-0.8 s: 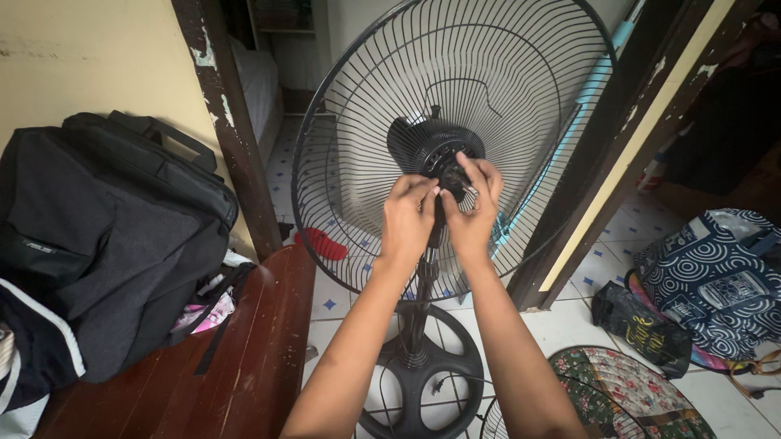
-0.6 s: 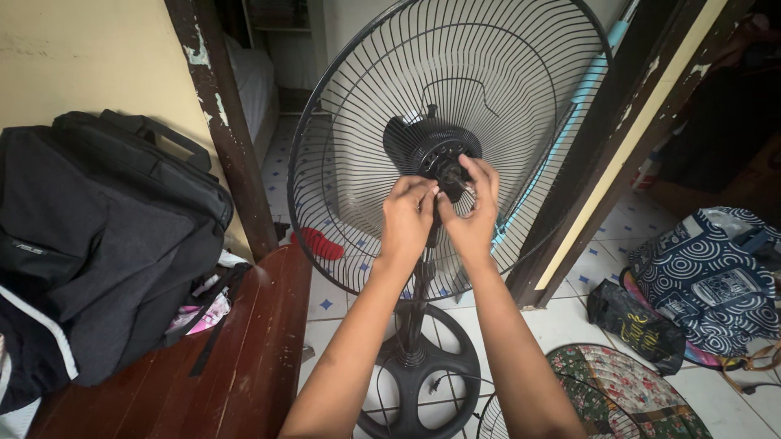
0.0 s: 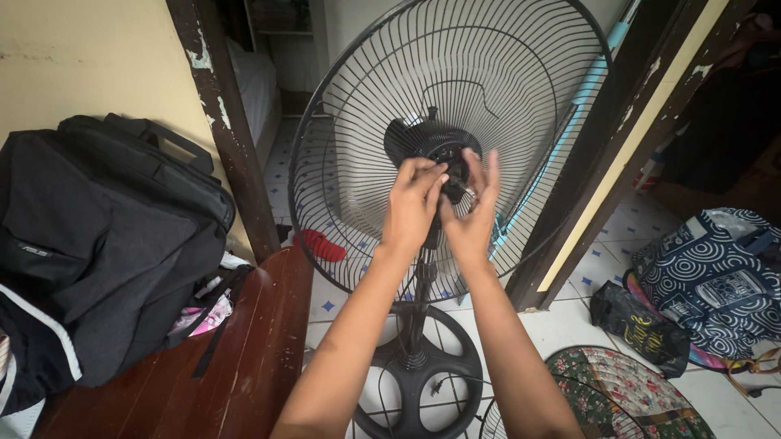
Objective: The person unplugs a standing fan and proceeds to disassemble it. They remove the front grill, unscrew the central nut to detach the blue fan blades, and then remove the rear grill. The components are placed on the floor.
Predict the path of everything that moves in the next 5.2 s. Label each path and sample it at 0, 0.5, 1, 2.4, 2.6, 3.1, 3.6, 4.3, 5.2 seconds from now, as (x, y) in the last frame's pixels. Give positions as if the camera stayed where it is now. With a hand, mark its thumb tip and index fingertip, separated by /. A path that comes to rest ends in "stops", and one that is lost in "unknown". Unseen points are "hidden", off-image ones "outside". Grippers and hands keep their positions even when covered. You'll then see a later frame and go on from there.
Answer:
black plastic locking nut: (454, 179) (454, 178) (455, 181) (457, 176) (453, 179) (494, 195) (479, 192) (462, 178) (460, 173)
left hand: (440, 180)/(443, 163) (436, 182)/(437, 170) (435, 185)/(436, 174) (416, 193)/(420, 182) (415, 198)/(420, 186) (446, 230)/(451, 222) (445, 217)/(462, 213) (365, 254)/(361, 242) (371, 254)/(345, 246)
right hand: (441, 197)/(491, 155) (442, 195)/(465, 161) (441, 192)/(468, 160) (438, 194)/(485, 157) (432, 184)/(476, 156) (468, 206)/(505, 179) (461, 201)/(492, 171) (443, 184)/(475, 161) (440, 182)/(468, 153)

